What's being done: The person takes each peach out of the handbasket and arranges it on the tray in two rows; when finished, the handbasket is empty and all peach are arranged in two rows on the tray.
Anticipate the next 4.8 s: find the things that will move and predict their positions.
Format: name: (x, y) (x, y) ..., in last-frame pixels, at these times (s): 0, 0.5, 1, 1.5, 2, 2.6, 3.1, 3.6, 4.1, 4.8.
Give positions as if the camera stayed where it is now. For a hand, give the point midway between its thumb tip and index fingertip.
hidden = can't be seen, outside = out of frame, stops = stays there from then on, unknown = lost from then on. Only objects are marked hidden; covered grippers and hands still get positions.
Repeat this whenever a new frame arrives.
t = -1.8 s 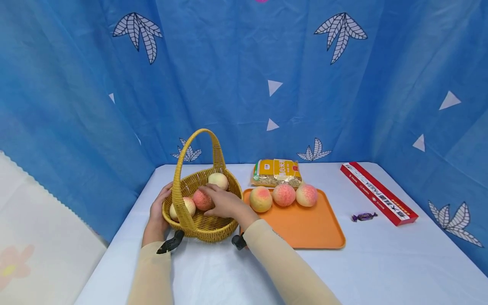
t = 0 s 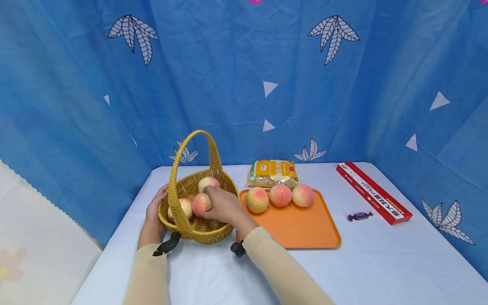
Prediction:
pink and cream peach: (202, 204) (203, 199) (213, 197) (222, 204) (234, 208) (251, 213) (259, 224) stops
right hand: (200, 205) (200, 199) (211, 197) (223, 203) (233, 207) (251, 212) (259, 222) (258, 222) (261, 219) (263, 216)

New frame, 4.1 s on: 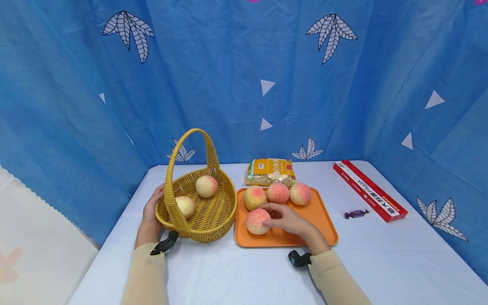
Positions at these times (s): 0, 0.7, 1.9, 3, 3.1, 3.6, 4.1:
right hand: (259, 218) (261, 215) (243, 193) (209, 188) (207, 187) (202, 183) (200, 182)

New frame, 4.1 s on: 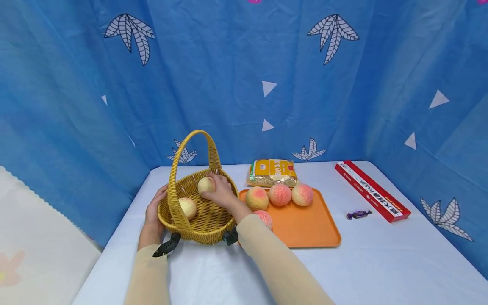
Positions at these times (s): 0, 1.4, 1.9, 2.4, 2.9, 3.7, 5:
pink and cream peach: (207, 187) (211, 192) (211, 193) (205, 187) (209, 184) (236, 187) (277, 202)
right hand: (203, 184) (208, 188) (207, 191) (202, 186) (205, 182) (232, 183) (275, 199)

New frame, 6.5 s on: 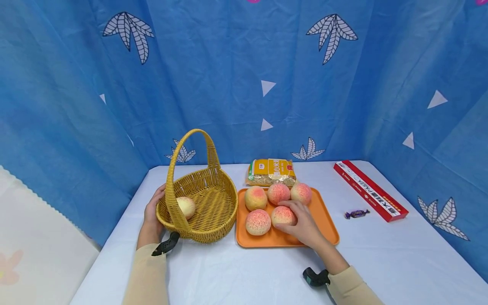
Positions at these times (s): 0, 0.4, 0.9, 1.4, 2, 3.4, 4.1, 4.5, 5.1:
right hand: (277, 216) (278, 213) (279, 209) (270, 202) (250, 199) (201, 205) (189, 207) (185, 206) (181, 208)

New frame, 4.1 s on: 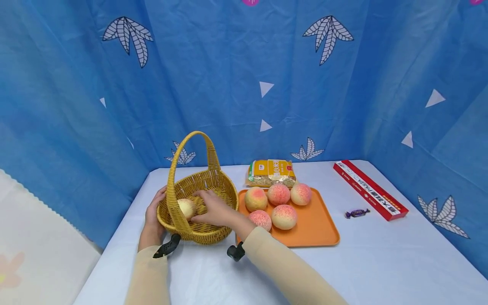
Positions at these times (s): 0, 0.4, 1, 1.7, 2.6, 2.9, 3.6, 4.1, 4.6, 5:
pink and cream peach: (185, 209) (185, 209) (184, 210) (186, 211) (188, 211) (189, 212) (189, 209) (189, 202) (193, 197) (197, 197)
right hand: (189, 208) (185, 207) (182, 209) (185, 213) (186, 211) (185, 215) (186, 212) (185, 203) (186, 198) (192, 197)

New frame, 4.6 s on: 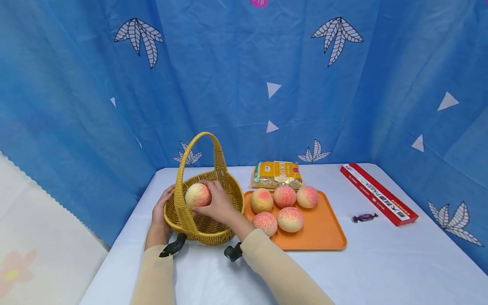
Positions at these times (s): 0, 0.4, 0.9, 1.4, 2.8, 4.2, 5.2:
pink and cream peach: (198, 197) (203, 197) (219, 199) (237, 198) (283, 198) (319, 209) (317, 219)
right hand: (192, 197) (198, 197) (213, 198) (231, 196) (282, 196) (317, 205) (313, 216)

